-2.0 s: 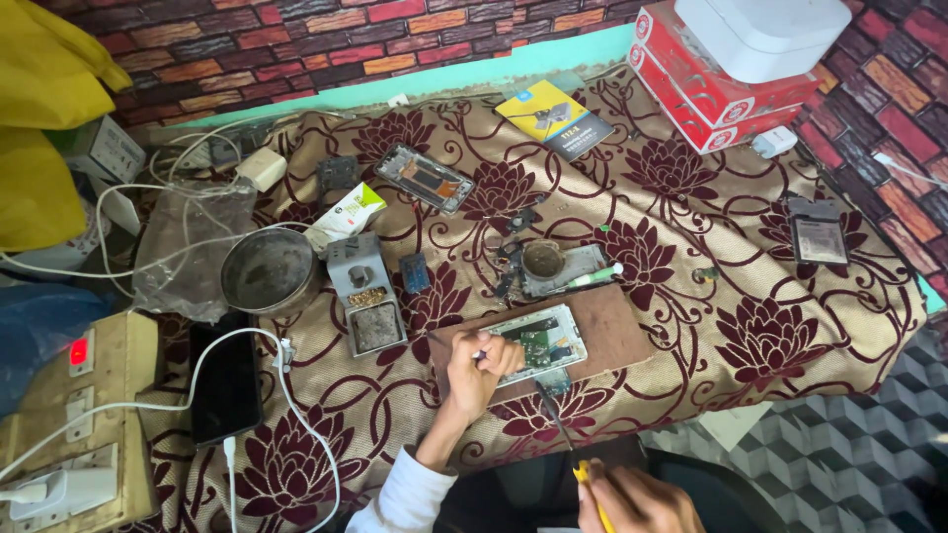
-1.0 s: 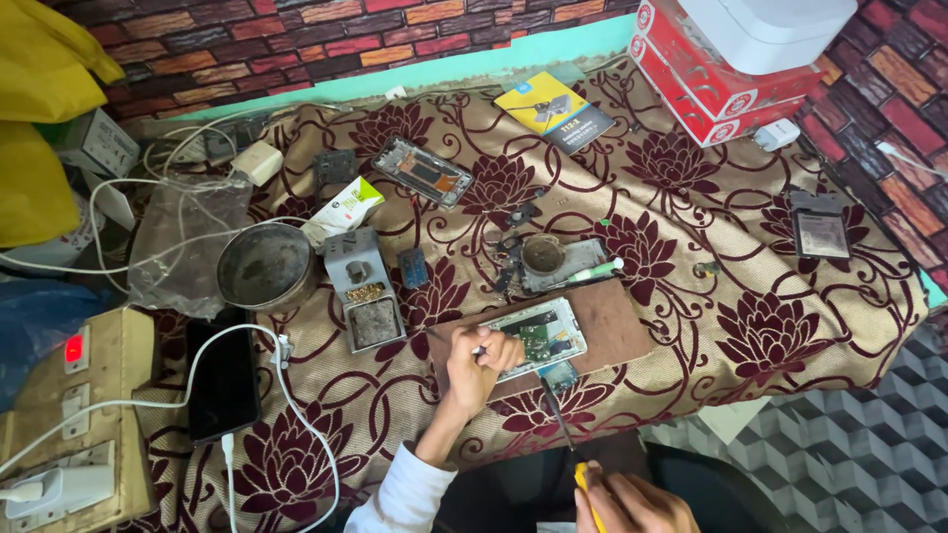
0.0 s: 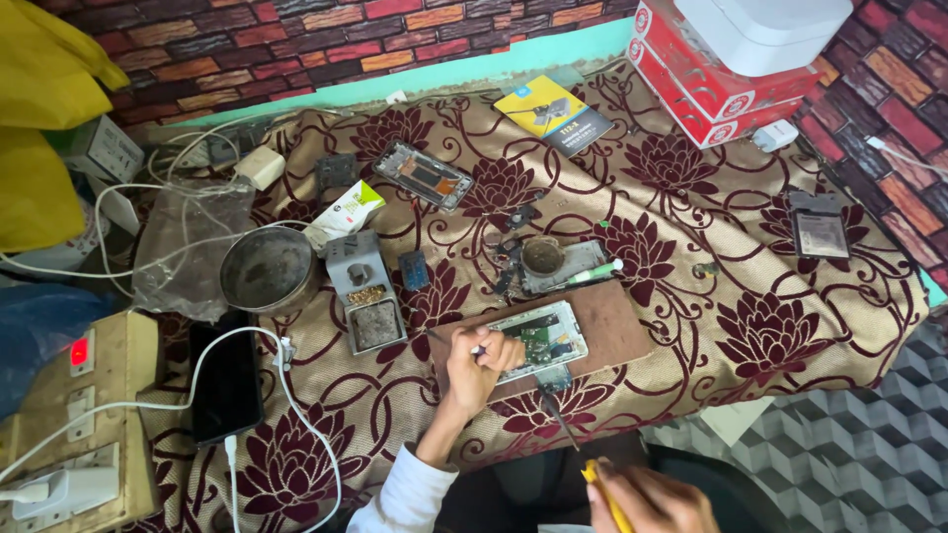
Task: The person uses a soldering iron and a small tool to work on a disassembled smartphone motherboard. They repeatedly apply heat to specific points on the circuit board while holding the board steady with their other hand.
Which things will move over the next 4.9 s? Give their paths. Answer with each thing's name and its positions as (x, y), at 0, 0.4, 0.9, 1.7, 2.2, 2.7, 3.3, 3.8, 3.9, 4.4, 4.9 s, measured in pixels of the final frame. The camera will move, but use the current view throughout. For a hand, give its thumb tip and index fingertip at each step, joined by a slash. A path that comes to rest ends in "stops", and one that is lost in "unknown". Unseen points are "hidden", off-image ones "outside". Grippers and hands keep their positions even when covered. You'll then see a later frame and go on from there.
yellow soldering iron: (591, 474) (656, 418) (659, 391) (664, 395) (665, 386) (670, 374) (666, 379) (667, 383) (667, 384) (655, 386) (666, 399)
right hand: (595, 483)/(599, 460) (666, 438)/(662, 408) (677, 414)/(665, 380) (678, 390)/(676, 396) (679, 382)/(676, 388) (685, 367)/(686, 380) (681, 376)/(678, 384) (684, 390)/(674, 377) (682, 389)/(672, 378) (672, 382)/(663, 390) (681, 404)/(674, 396)

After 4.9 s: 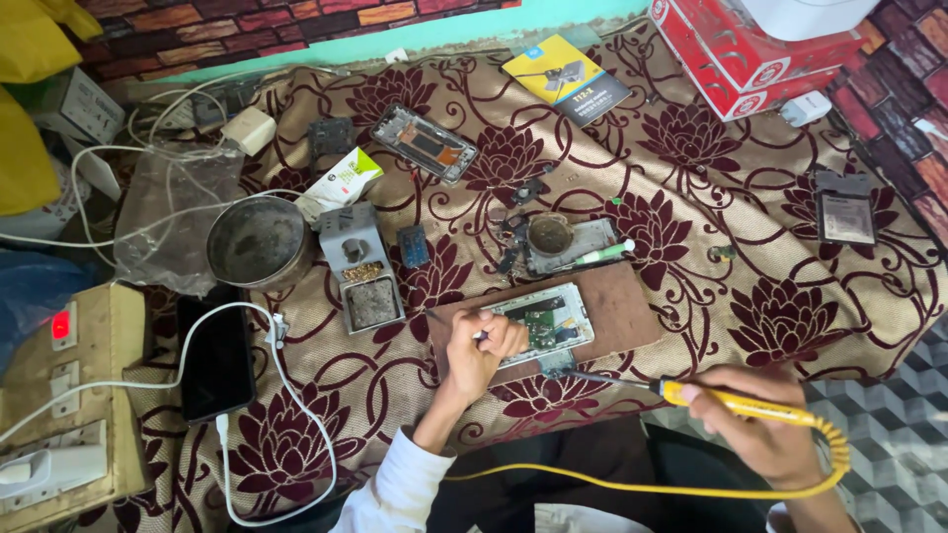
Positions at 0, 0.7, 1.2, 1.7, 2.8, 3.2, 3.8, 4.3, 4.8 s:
yellow soldering iron: (674, 392) (624, 450) (607, 470) (615, 451) (662, 424) (643, 437) (642, 432) stops
right hand: (690, 398)/(683, 389) (625, 458)/(636, 452) (611, 485)/(613, 473) (621, 463)/(627, 453) (675, 435)/(682, 422) (655, 446)/(661, 437) (654, 441)/(659, 436) (653, 434)/(660, 429) (649, 446)/(652, 435)

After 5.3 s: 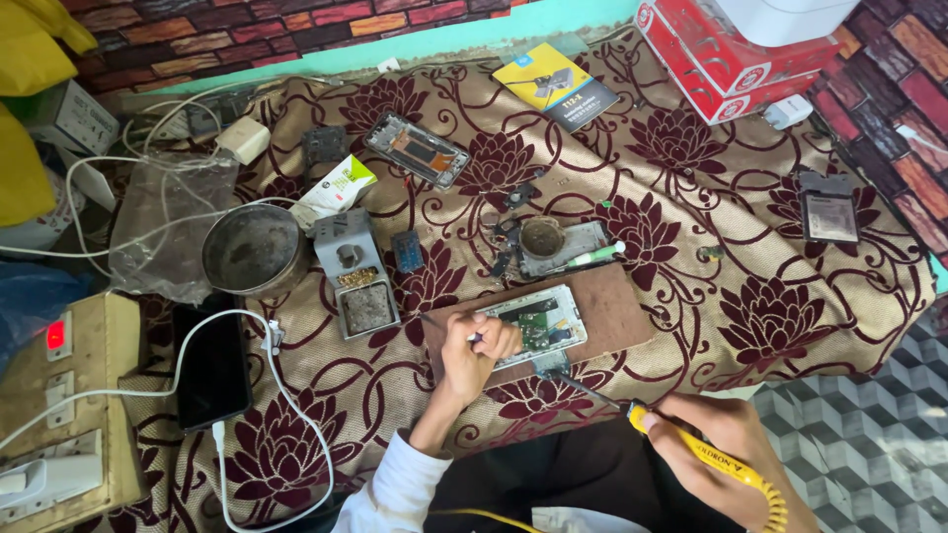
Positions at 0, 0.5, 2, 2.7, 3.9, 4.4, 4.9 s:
yellow soldering iron: (641, 417) (638, 421) (597, 264) (615, 298) (657, 414) (659, 380) (660, 384)
right hand: (647, 424)/(661, 426) (647, 434)/(646, 416) (596, 272)/(602, 262) (628, 305)/(629, 298) (671, 420)/(672, 412) (676, 379)/(672, 390) (671, 391)/(666, 388)

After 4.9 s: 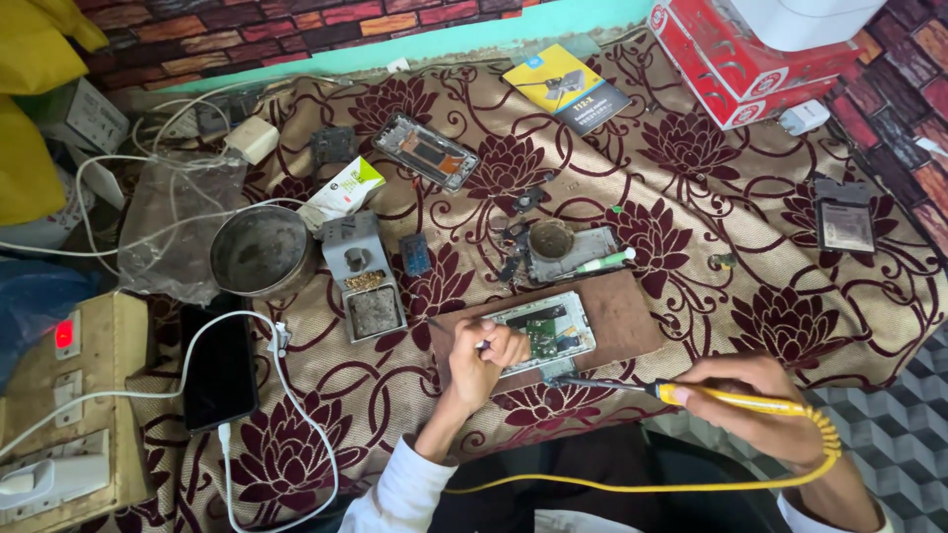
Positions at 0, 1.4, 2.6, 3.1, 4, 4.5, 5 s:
yellow soldering iron: (670, 392) (658, 412) (638, 443) (618, 458) (615, 464) (625, 452) (626, 454)
right hand: (680, 400)/(676, 396) (668, 428)/(656, 411) (649, 468)/(647, 446) (628, 472)/(634, 468) (616, 480)/(620, 467) (633, 463)/(639, 451) (636, 466)/(643, 452)

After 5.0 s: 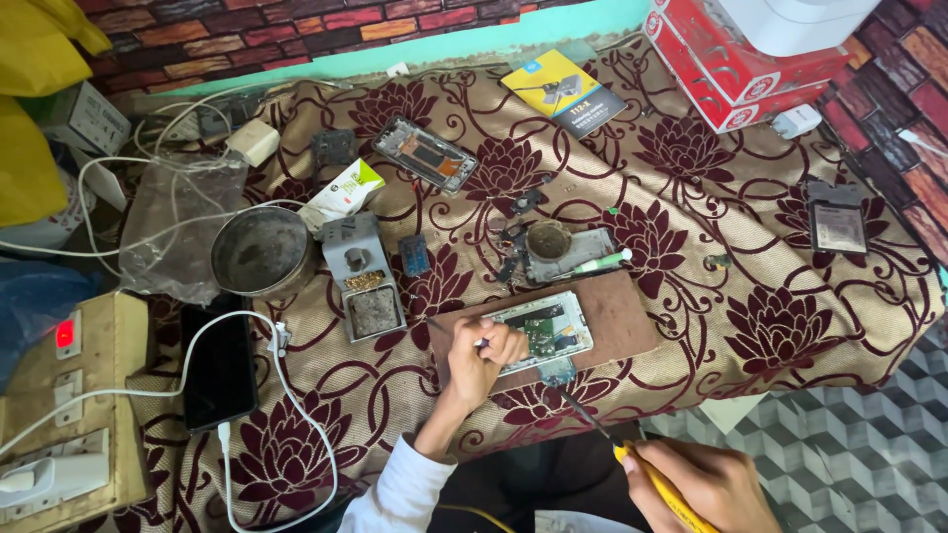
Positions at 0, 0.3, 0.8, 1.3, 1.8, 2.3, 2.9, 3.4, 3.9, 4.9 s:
yellow soldering iron: (624, 453) (622, 454) (607, 468) (612, 452) (661, 394) (669, 382) (674, 378) (678, 377) (676, 379) (673, 384)
right hand: (634, 465)/(640, 451) (632, 464)/(639, 450) (612, 485)/(615, 468) (618, 467)/(620, 453) (677, 400)/(670, 400) (688, 384)/(678, 385) (690, 384)/(678, 380) (690, 384)/(677, 371) (690, 385)/(676, 369) (695, 387)/(679, 379)

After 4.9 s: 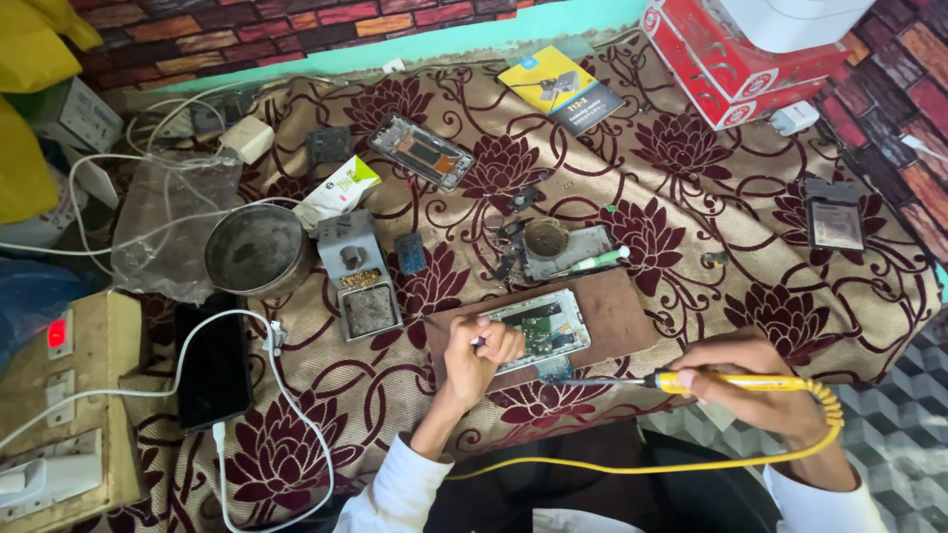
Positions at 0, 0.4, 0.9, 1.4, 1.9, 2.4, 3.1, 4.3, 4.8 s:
right hand: (692, 385)/(676, 377) (683, 366)/(673, 365) (680, 368)/(673, 369) (678, 371)/(673, 371) (682, 372)/(676, 371) (685, 383)/(674, 370) (677, 386)/(664, 362) (704, 376)/(690, 371) (702, 375)/(683, 372)

